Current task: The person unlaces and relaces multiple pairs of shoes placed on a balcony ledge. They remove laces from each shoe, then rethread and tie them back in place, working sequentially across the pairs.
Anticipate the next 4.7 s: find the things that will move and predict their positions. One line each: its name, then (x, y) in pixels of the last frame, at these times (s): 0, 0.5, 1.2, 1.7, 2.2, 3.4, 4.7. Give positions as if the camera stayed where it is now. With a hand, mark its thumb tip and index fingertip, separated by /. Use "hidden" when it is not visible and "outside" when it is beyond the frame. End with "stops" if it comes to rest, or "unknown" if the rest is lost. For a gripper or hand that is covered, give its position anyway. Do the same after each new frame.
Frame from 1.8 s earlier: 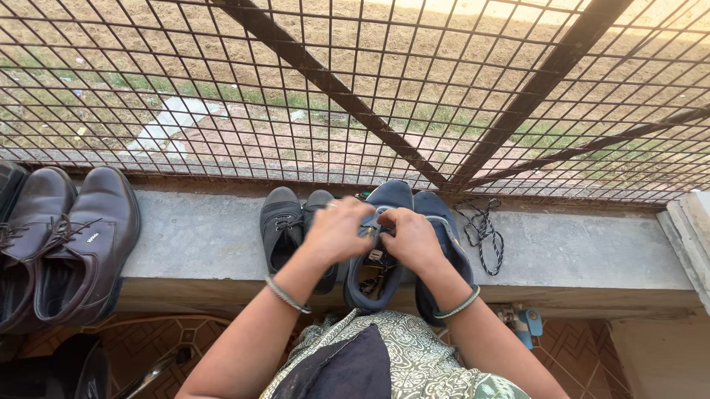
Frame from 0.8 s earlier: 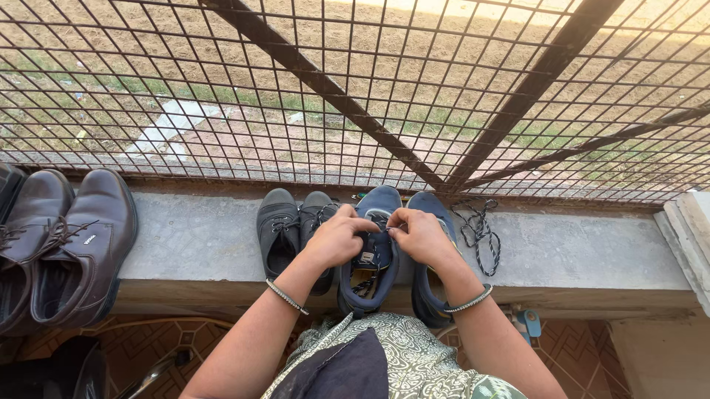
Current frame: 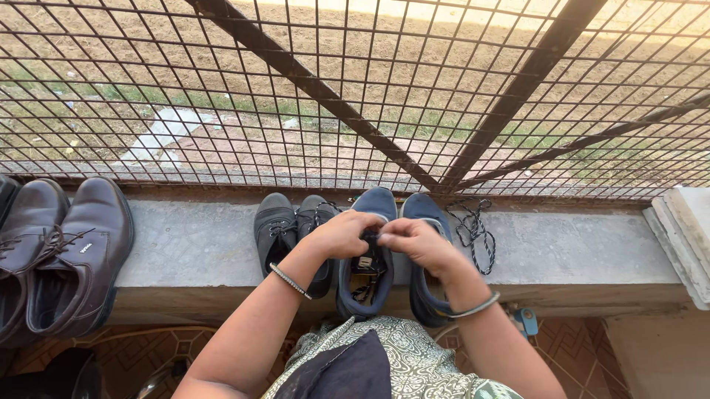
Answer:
black and white speckled shoelace: (373, 234) (383, 227) (390, 217) (382, 224) (396, 227) (371, 232) (384, 233)
left hand: (365, 244)/(384, 224) (385, 223)/(385, 218) (387, 203)/(400, 192) (384, 248)/(385, 191) (375, 244)/(374, 237) (360, 246)/(366, 221) (372, 227)/(370, 222)
right hand: (382, 239)/(377, 238) (365, 254)/(375, 239) (377, 233)/(385, 227) (386, 226)/(385, 238) (434, 190)/(427, 212) (366, 239)/(368, 241) (391, 241)/(389, 214)

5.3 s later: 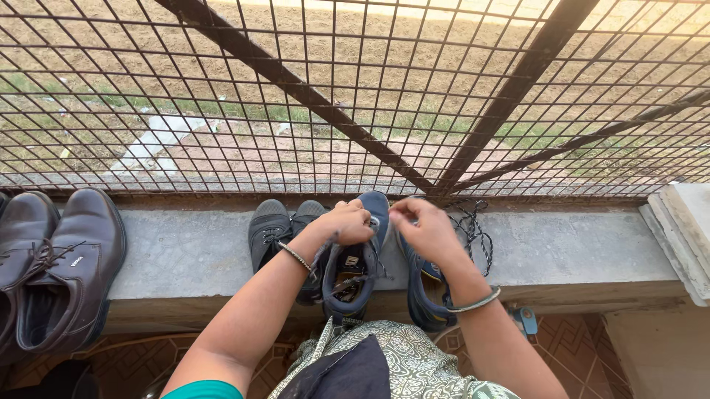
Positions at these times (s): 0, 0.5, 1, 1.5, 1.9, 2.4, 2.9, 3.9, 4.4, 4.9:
black and white speckled shoelace: (375, 246) (366, 235) (361, 231) (372, 241) (367, 237) (371, 226) (381, 223) (389, 220) (371, 230) (373, 215)
left hand: (369, 233)/(365, 228) (360, 231)/(362, 223) (347, 220)/(346, 209) (377, 231)/(374, 235) (364, 240)/(363, 237) (376, 262)/(372, 230) (375, 235)/(371, 230) (382, 219)/(380, 186) (365, 260)/(369, 207) (373, 255)/(380, 225)
right hand: (392, 216)/(394, 210) (367, 253)/(371, 245) (374, 252)/(372, 223) (382, 251)/(375, 240) (370, 244)/(372, 236) (378, 228)/(384, 236) (386, 223)/(381, 213) (381, 229)/(381, 222) (374, 237)/(371, 232) (391, 206)/(379, 203)

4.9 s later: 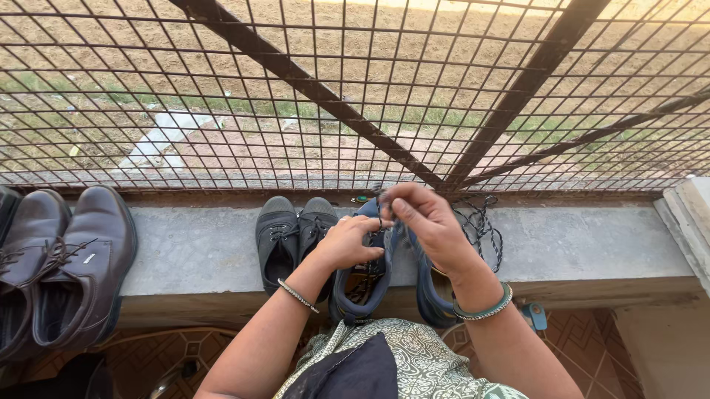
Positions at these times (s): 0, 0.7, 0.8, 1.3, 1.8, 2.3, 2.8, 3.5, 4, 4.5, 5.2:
black and white speckled shoelace: (379, 215) (365, 238) (364, 239) (371, 240) (378, 233) (378, 233) (381, 225) (394, 237) (399, 231) (377, 230) (388, 225)
left hand: (379, 255)/(386, 224) (366, 251)/(358, 222) (361, 260)/(365, 227) (340, 243)/(364, 230) (362, 245)/(364, 237) (378, 224)/(378, 240) (375, 218)/(384, 225) (362, 257)/(380, 218) (346, 246)/(367, 223) (362, 243)/(367, 238) (340, 235)/(359, 224)
right hand: (398, 205)/(385, 203) (375, 245)/(371, 229) (373, 250)/(372, 232) (383, 256)/(387, 244) (381, 243)/(396, 239) (373, 261)/(378, 229) (375, 249)/(387, 215) (377, 232)/(373, 234) (429, 195)/(434, 226) (376, 240)/(382, 217) (414, 223)/(405, 216)

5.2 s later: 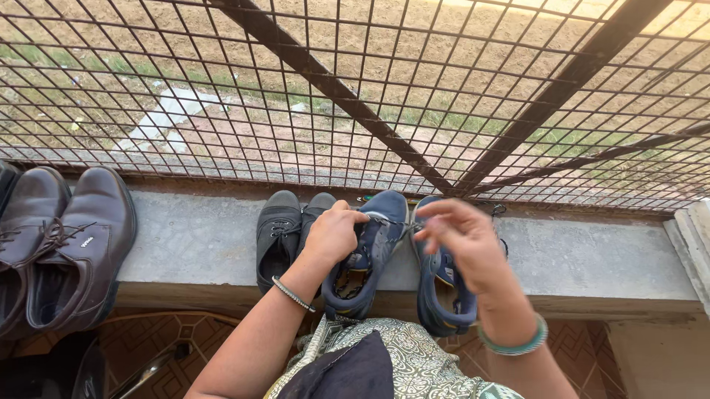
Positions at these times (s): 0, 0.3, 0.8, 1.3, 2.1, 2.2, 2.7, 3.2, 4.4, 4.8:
black and white speckled shoelace: (399, 224) (393, 237) (379, 239) (372, 237) (380, 228) (388, 222) (408, 230) (398, 233) (395, 239) (392, 232)
left hand: (349, 230)/(368, 220) (355, 237)/(369, 220) (360, 241)/(367, 240) (372, 239)/(374, 231) (384, 211)/(387, 215) (380, 212)/(386, 218) (379, 233)/(379, 228) (369, 195)/(372, 185) (384, 227)/(384, 222) (380, 216)/(379, 212)
right hand: (426, 223)/(417, 215) (404, 241)/(407, 226) (394, 253)/(381, 241) (398, 263)/(384, 246) (384, 231)/(378, 232) (396, 223)/(385, 228) (437, 195)/(420, 203) (402, 229)/(397, 214) (409, 251)/(399, 228) (387, 237)/(391, 212)

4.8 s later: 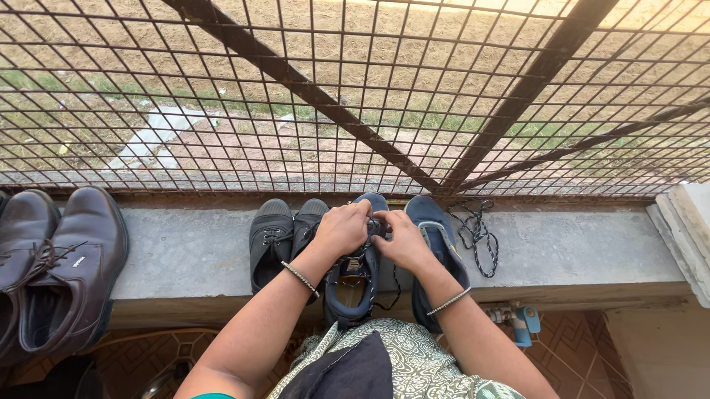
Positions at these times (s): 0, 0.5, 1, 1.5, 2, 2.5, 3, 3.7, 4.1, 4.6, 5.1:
black and white speckled shoelace: (376, 233) (373, 230) (384, 229) (380, 227) (390, 214) (378, 214) (388, 208) (391, 215) (385, 217) (398, 237) (379, 239)
left hand: (365, 218)/(364, 214) (363, 215)/(361, 208) (374, 234)/(368, 203) (382, 214)/(376, 219) (389, 223)/(386, 207) (383, 196)/(383, 197) (382, 226)/(380, 223) (378, 224)/(388, 209) (379, 220)/(378, 215) (374, 214)/(376, 204) (357, 211)/(357, 210)
right hand: (372, 238)/(375, 213) (377, 229)/(378, 222) (384, 202)/(383, 206) (388, 220)/(381, 204) (388, 210)/(386, 210) (378, 231)/(378, 221) (390, 209)/(386, 206) (387, 221)/(386, 214) (383, 231)/(386, 221) (376, 243)/(382, 235) (379, 258)/(399, 277)

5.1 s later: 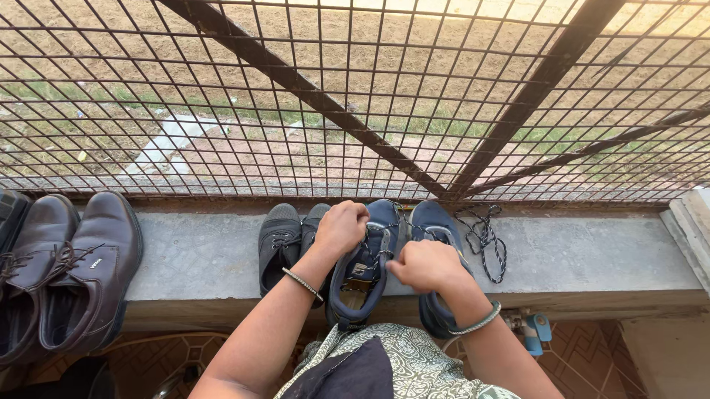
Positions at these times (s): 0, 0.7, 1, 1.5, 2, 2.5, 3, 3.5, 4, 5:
black and white speckled shoelace: (388, 246) (370, 225) (378, 209) (381, 217) (385, 215) (374, 214) (387, 214) (381, 220) (397, 203) (548, 230)
left hand: (366, 219)/(366, 218) (367, 239)/(368, 220) (369, 236)/(370, 223) (373, 229)/(377, 218) (396, 208)/(401, 200) (378, 231)/(371, 223) (387, 214)/(387, 210) (380, 243)/(379, 193) (378, 256)/(380, 222) (486, 220)/(485, 224)
right hand: (388, 266)/(409, 284) (371, 222)/(372, 226) (388, 205)/(382, 210) (391, 205)/(383, 212) (382, 230)/(381, 234) (384, 216)/(376, 217) (378, 231)/(379, 227) (378, 231)/(380, 229) (400, 214)/(391, 210) (598, 210)/(585, 210)

